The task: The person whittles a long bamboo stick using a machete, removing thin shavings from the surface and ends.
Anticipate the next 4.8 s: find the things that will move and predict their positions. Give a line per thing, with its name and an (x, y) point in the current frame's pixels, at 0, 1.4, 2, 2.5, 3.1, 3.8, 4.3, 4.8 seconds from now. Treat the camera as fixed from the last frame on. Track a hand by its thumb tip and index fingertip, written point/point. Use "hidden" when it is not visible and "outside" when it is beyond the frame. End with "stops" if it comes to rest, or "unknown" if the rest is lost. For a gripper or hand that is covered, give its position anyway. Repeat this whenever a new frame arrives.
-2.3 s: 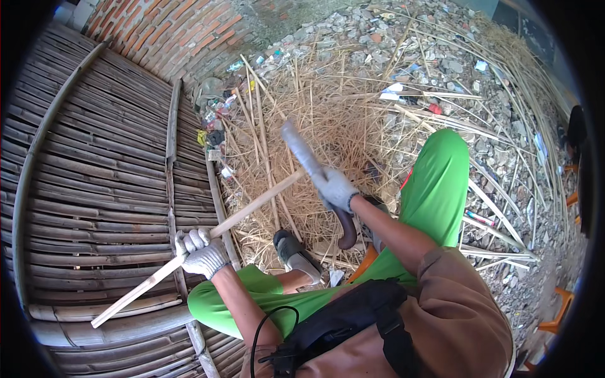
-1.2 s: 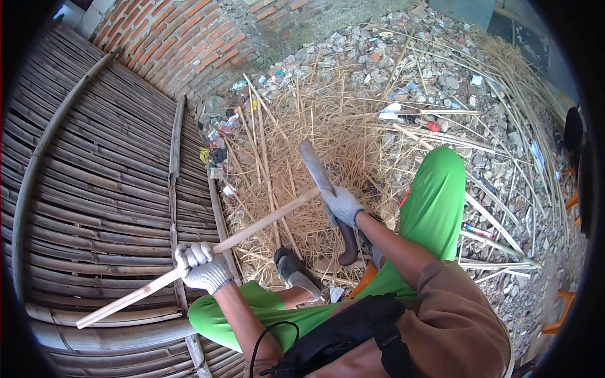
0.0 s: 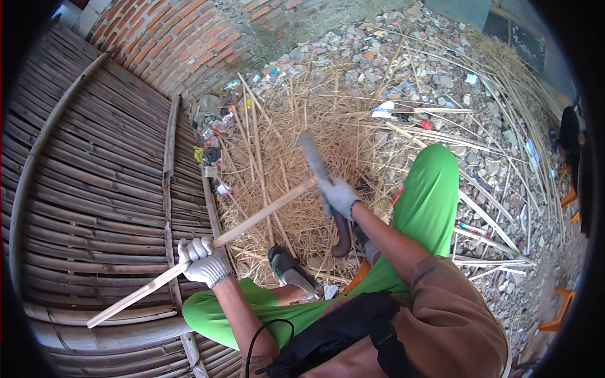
long bamboo strip: (221, 240) (188, 229) (178, 218) (185, 200) (193, 181) (204, 154) (213, 149) (215, 149)
machete with brown handle: (328, 189) (330, 231) (337, 201) (335, 194) (339, 193) (341, 194) (346, 194) (346, 194)
left hand: (181, 245)/(183, 243) (141, 214)/(135, 200) (28, 184)/(39, 185) unknown
right hand: (320, 181)/(321, 192) (326, 223)/(323, 230) (330, 205)/(333, 196) (340, 191)/(339, 186) (345, 190)/(344, 188) (346, 189)/(344, 188) (355, 188)/(352, 185) (355, 187)/(353, 185)

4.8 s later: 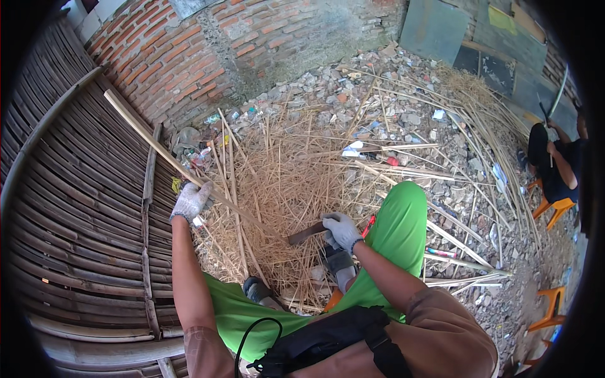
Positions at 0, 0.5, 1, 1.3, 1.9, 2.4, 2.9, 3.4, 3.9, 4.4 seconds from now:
long bamboo strip: (197, 181) (195, 184) (193, 185) (193, 185) (186, 177) (153, 193) (153, 199) stops
left hand: (210, 185)/(210, 186) (210, 187)/(208, 188) (209, 188)/(208, 190) (210, 188)/(209, 190) (200, 181)/(202, 179) (160, 190)/(162, 189) (162, 198)/(161, 197) (166, 202)/(166, 201) (168, 203)/(167, 200) (163, 198)/(162, 193)

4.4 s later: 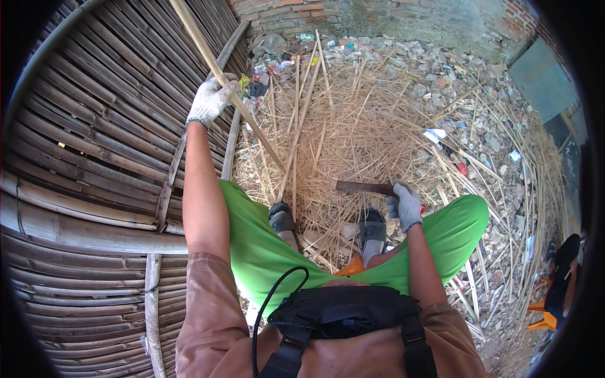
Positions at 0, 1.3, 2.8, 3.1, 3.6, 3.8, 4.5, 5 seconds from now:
left hand: (236, 85)/(236, 80) (231, 76)/(229, 72) (223, 67)/(222, 64) (224, 68)/(222, 64) (225, 69)/(222, 64) (223, 71)/(225, 67) (219, 73)/(221, 66) (218, 73)/(221, 66)

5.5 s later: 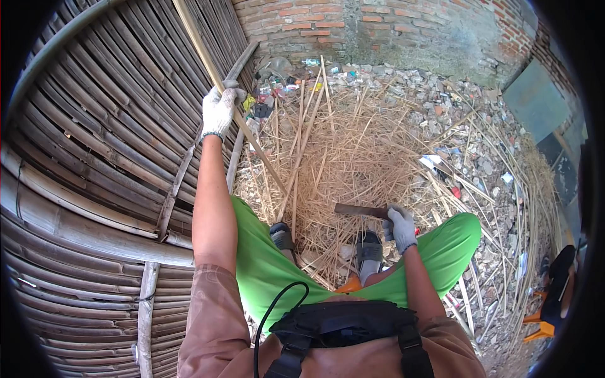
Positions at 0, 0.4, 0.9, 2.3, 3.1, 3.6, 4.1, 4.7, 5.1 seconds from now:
long bamboo strip: (227, 98) (228, 99) (253, 103) (257, 103) (255, 108) stops
machete with brown handle: (375, 212) (375, 212) (359, 221) (350, 236) stops
left hand: (231, 89)/(236, 84) (234, 91)/(240, 86) (266, 102)/(268, 102) (274, 101)/(267, 101) (271, 115)/(266, 111) stops
right hand: (391, 211)/(389, 206) (391, 211)/(388, 206) (360, 229)/(358, 222) (346, 250)/(353, 238) stops

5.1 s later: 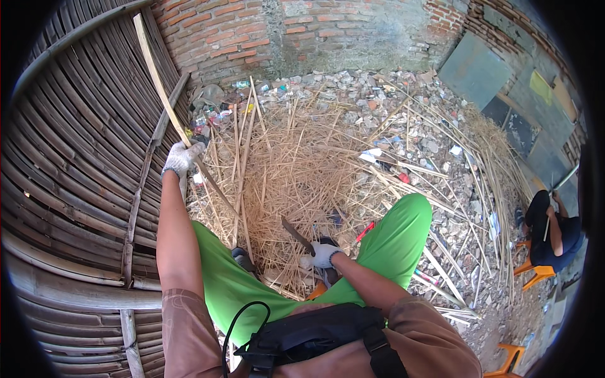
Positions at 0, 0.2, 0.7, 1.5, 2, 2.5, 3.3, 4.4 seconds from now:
long bamboo strip: (188, 146) (188, 146) (188, 145) (170, 123) (181, 135) (184, 127) (188, 104) (214, 118)
machete with brown handle: (309, 247) (309, 247) (309, 246) (309, 233) (318, 216) (334, 210) stops
left hand: (203, 145)/(200, 147) (203, 145)/(200, 147) (203, 144)/(200, 147) (177, 112)/(182, 110) (180, 115)/(184, 111) (157, 120)/(164, 122) (169, 117)/(175, 109) (202, 123)/(202, 117)
right hand: (305, 261)/(313, 248) (305, 261)/(313, 248) (306, 261)/(313, 248) (308, 243)/(310, 239) (310, 234)/(311, 232) (320, 226)/(323, 225) stops

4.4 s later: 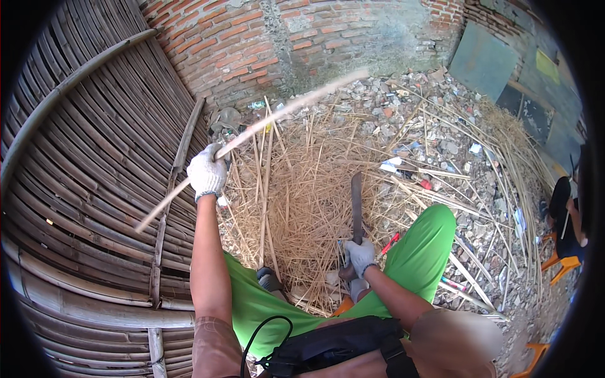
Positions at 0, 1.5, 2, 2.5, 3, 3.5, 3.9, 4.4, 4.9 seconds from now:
long bamboo strip: (230, 146) (206, 151) (212, 149) (212, 163) (219, 152) (202, 156) (208, 175) (220, 177) (221, 177)
left hand: (219, 151)/(218, 145) (219, 139)/(220, 135) (223, 137)/(222, 132) (201, 138)/(205, 135) (227, 140)/(227, 134) (208, 140)/(211, 140) (186, 148)/(193, 146) (182, 152)/(189, 148) (182, 153)/(190, 149)

